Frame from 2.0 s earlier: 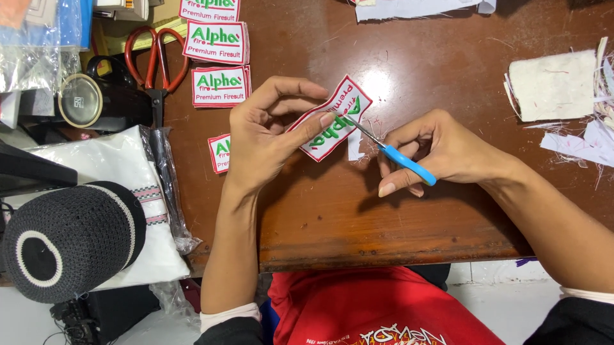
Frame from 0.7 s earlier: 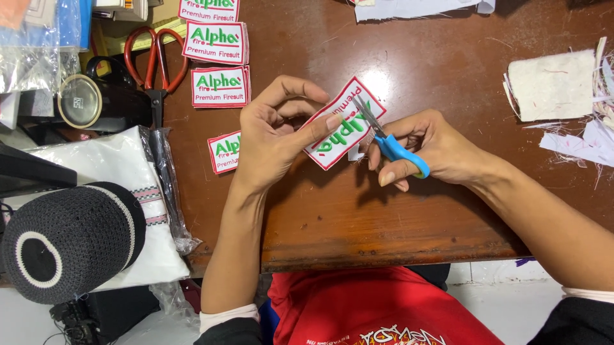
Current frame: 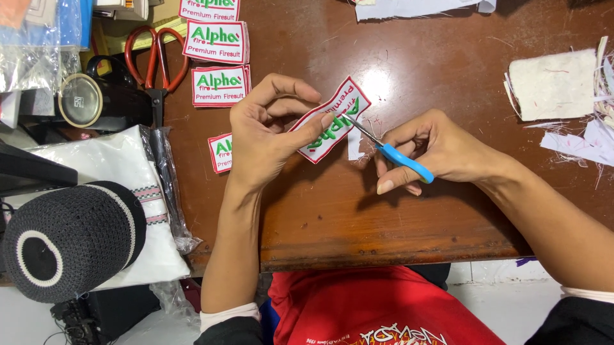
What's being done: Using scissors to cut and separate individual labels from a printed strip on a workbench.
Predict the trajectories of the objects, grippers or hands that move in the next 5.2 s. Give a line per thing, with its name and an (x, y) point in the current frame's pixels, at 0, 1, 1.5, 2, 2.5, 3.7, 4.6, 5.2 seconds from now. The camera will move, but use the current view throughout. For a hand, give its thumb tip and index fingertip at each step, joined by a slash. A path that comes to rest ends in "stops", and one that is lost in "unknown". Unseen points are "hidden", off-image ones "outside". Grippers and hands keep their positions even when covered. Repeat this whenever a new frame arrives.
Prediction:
small blue-handled scissors: (386, 149) (383, 130) (385, 127) (385, 126) (384, 125) stops
left hand: (332, 120)/(314, 100) (335, 122)/(333, 96) (338, 120)/(335, 82) (329, 116)/(331, 105) stops
right hand: (380, 193)/(387, 182) (367, 150)/(396, 136) (392, 135)/(396, 119) (388, 134)/(402, 126) (387, 134)/(403, 126) (420, 114)/(411, 115) (406, 130)/(406, 118) (413, 114)/(409, 118)

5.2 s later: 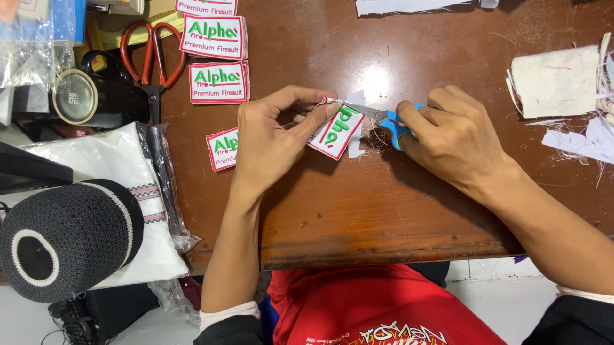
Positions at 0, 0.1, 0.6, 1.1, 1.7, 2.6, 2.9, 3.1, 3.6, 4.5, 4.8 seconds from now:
white Alpha label with red border: (341, 115) (341, 115) (338, 114) (340, 109) (338, 106) (370, 113) (371, 122) (367, 129) (366, 125) (361, 106) (342, 89)
small blue-handled scissors: (388, 118) (388, 119) (392, 113) (387, 120) (389, 120) (423, 90) (419, 92) (414, 96) (413, 92) (418, 85) (430, 82)
left hand: (334, 107)/(333, 99) (334, 108)/(332, 98) (334, 105)/(333, 97) (324, 107)/(331, 99) (308, 112)/(331, 106) (360, 120)/(346, 67) (361, 118)/(361, 105) (359, 116)/(359, 108) (360, 112)/(361, 108) (341, 114)/(339, 94) (336, 109)/(325, 98)
right hand: (415, 111)/(411, 115) (416, 112)/(410, 114) (410, 122)/(410, 110) (413, 119)/(411, 116) (424, 108)/(415, 112) (383, 117)/(393, 111) (384, 122)/(392, 106) (381, 124)/(391, 109) (380, 122)/(387, 106) (386, 117)/(400, 104) (390, 118)/(402, 102)

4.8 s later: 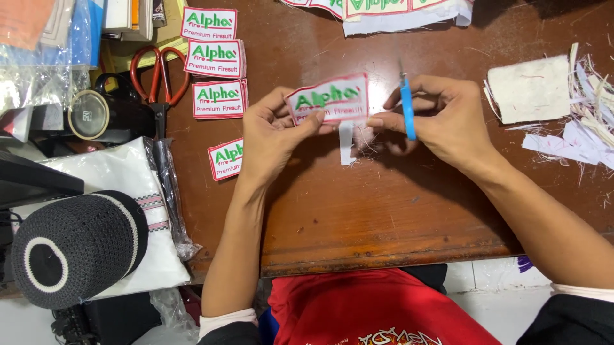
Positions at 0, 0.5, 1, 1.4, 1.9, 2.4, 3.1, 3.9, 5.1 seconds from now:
white Alpha label with red border: (328, 101) (324, 95) (324, 106) (323, 99) (322, 101) (318, 101) (317, 100) (317, 103) (314, 98)
small blue-handled scissors: (406, 93) (371, 148) (368, 146) (368, 140) (369, 144) (366, 144) stops
left hand: (324, 119)/(313, 109) (332, 118)/(322, 98) (324, 119)/(319, 109) (334, 110)/(333, 108) (329, 109)/(325, 109) (330, 108)/(328, 109) (329, 108)/(330, 110) (328, 110)/(327, 118) (324, 105)/(325, 107)
right hand: (372, 125)/(383, 111) (359, 189)/(367, 179) (361, 179)/(367, 180) (362, 176)/(360, 171) (361, 180)/(363, 177) (357, 182)/(358, 173) (354, 180)/(358, 172) (353, 177)/(364, 176) (351, 184)/(354, 171)

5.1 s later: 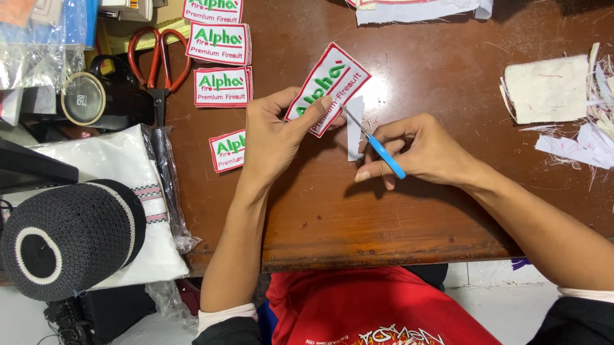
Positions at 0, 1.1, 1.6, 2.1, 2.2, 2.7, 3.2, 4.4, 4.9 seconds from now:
white Alpha label with red border: (327, 90) (364, 103) (359, 112) (354, 117) (355, 117) (344, 100) stops
small blue-handled scissors: (373, 142) (409, 111) (389, 128) (389, 127) (390, 125) (386, 140) (380, 137) (381, 136) (405, 114)
left hand: (337, 98)/(338, 100) (367, 120)/(372, 96) (362, 120)/(353, 111) (365, 126)/(356, 116) (357, 124)/(357, 116) (335, 99)/(336, 94) (337, 103)/(339, 97) stops
right hand: (360, 182)/(364, 168) (384, 127)/(390, 104) (393, 133)/(385, 117) (398, 126)/(389, 113) (397, 123)/(389, 111) (370, 178)/(381, 175) (366, 170)/(374, 170) (367, 167)/(372, 167) (373, 142)/(383, 132)

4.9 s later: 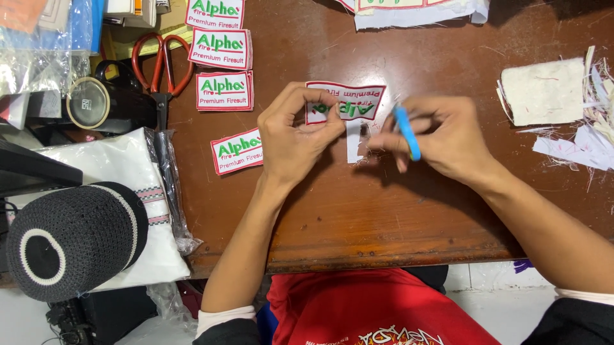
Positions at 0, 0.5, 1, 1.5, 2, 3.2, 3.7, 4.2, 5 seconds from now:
white Alpha label with red border: (345, 103) (381, 99) (365, 123) (364, 128) stops
small blue-handled scissors: (401, 116) (434, 82) (418, 95) (416, 97) stops
left hand: (335, 107)/(333, 101) (356, 119)/(346, 128) (367, 140)/(356, 98) (364, 124)/(359, 101) (364, 127)/(357, 101) (365, 133)/(356, 104) (363, 127)/(355, 103) (362, 129)/(354, 101) (368, 139)/(357, 96)
right hand: (371, 143)/(380, 133) (399, 101)/(408, 101) (389, 118)/(395, 116) (387, 119)/(393, 117) (387, 120)/(392, 119) (386, 123)/(391, 119) (384, 124)/(390, 121) stops

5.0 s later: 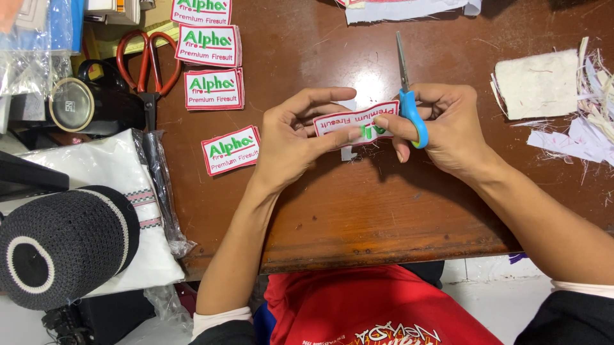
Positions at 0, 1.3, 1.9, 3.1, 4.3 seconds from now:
white Alpha label with red border: (357, 125) (355, 130) (337, 90) (315, 88) (205, 98)
small blue-handled scissors: (407, 96) (400, 98) (476, 47) (475, 42) (452, 45)
left hand: (361, 136)/(350, 93) (336, 103)/(348, 95) (323, 97)/(323, 82) (324, 107)/(317, 79) (201, 106)/(186, 87)
right hand: (377, 118)/(388, 121) (370, 125)/(385, 127) (442, 72)/(492, 68) (422, 64)/(446, 54) (424, 60)/(455, 50)

